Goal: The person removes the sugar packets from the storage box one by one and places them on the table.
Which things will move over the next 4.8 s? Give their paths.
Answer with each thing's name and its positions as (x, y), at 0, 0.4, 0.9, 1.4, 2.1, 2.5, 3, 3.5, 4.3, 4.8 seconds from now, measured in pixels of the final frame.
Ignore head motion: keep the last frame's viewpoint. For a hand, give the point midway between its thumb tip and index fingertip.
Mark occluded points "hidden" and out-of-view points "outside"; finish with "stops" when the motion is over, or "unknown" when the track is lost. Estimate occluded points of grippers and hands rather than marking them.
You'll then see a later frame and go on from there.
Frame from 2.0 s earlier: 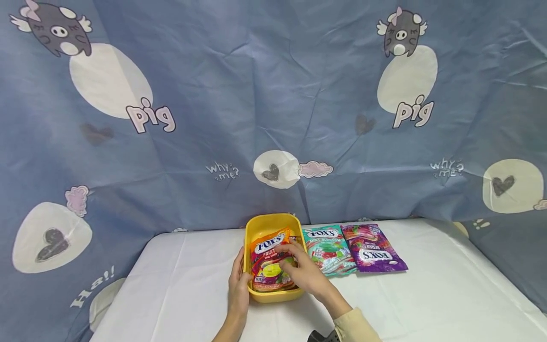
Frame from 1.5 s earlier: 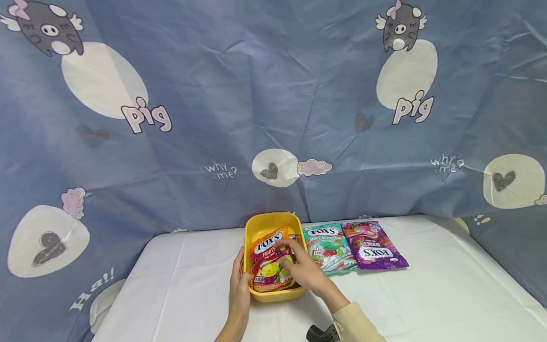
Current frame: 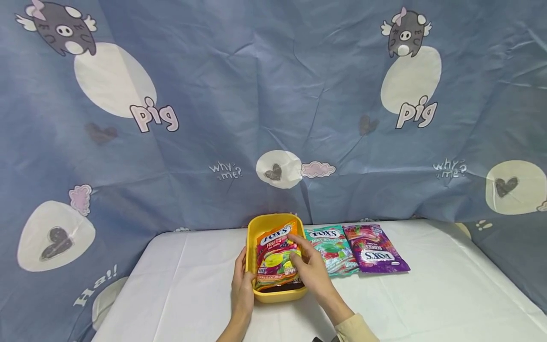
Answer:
orange Fox's Fruits candy packet: (278, 255) (284, 255) (290, 256) (300, 257) (308, 259) (312, 260) (315, 262) (319, 266) (329, 271) (338, 276)
right hand: (284, 243) (292, 244) (300, 245) (310, 246) (320, 249) (324, 250) (328, 252) (331, 254) (341, 260) (350, 267)

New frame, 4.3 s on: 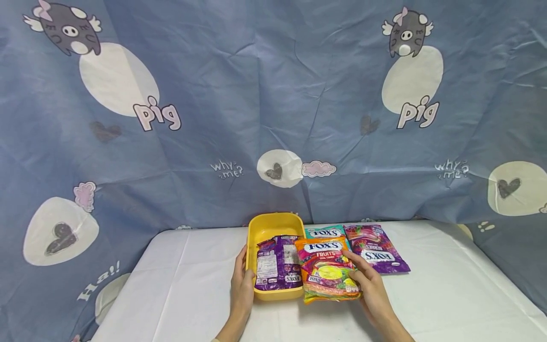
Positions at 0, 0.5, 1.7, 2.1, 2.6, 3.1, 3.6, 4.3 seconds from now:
orange Fox's Fruits candy packet: (328, 270) (337, 275) (343, 292) (345, 299) stops
right hand: (341, 260) (350, 266) (357, 283) (358, 291) (356, 296) (355, 296) (357, 291) (356, 275)

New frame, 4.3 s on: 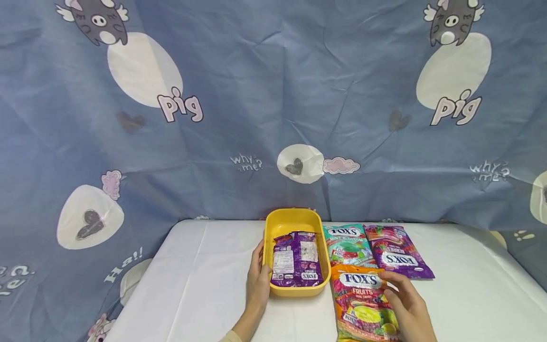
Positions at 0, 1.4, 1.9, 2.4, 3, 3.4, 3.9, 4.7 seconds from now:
right hand: (376, 278) (318, 263) (307, 260) (300, 251) (298, 245) (295, 246) (293, 247) (290, 248)

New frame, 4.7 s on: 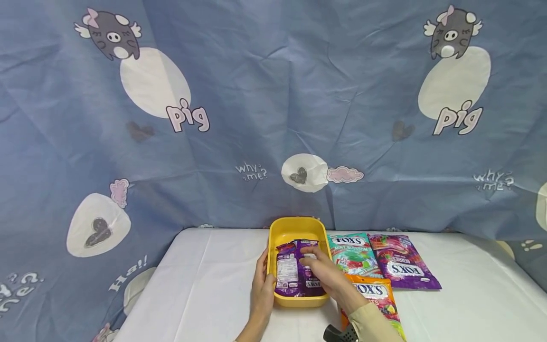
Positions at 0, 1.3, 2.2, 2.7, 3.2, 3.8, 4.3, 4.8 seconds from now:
purple Fox's candy packet with white back labels: (300, 269) (297, 266) (296, 263) (295, 261) (297, 257) (303, 255) (305, 256) (310, 259)
right hand: (294, 256) (293, 254) (292, 250) (295, 249) (300, 245) (310, 244) (314, 245) (319, 248)

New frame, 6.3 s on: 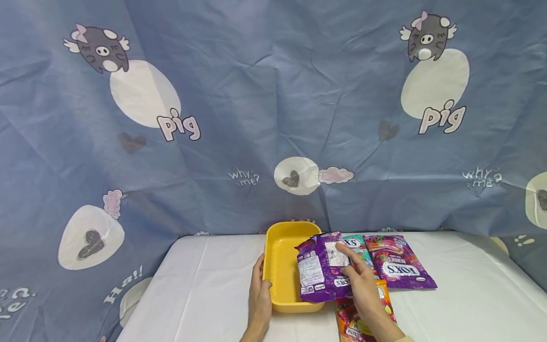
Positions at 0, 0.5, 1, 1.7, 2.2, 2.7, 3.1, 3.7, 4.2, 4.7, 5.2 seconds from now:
purple Fox's candy packet with white back labels: (325, 268) (332, 270) (339, 270) (350, 274) (361, 278) (369, 286) (378, 292) (395, 303) (413, 312) (423, 317) (421, 319)
right hand: (335, 254) (342, 257) (349, 258) (361, 262) (371, 266) (380, 274) (390, 280) (408, 294) (426, 300) (436, 303) (434, 308)

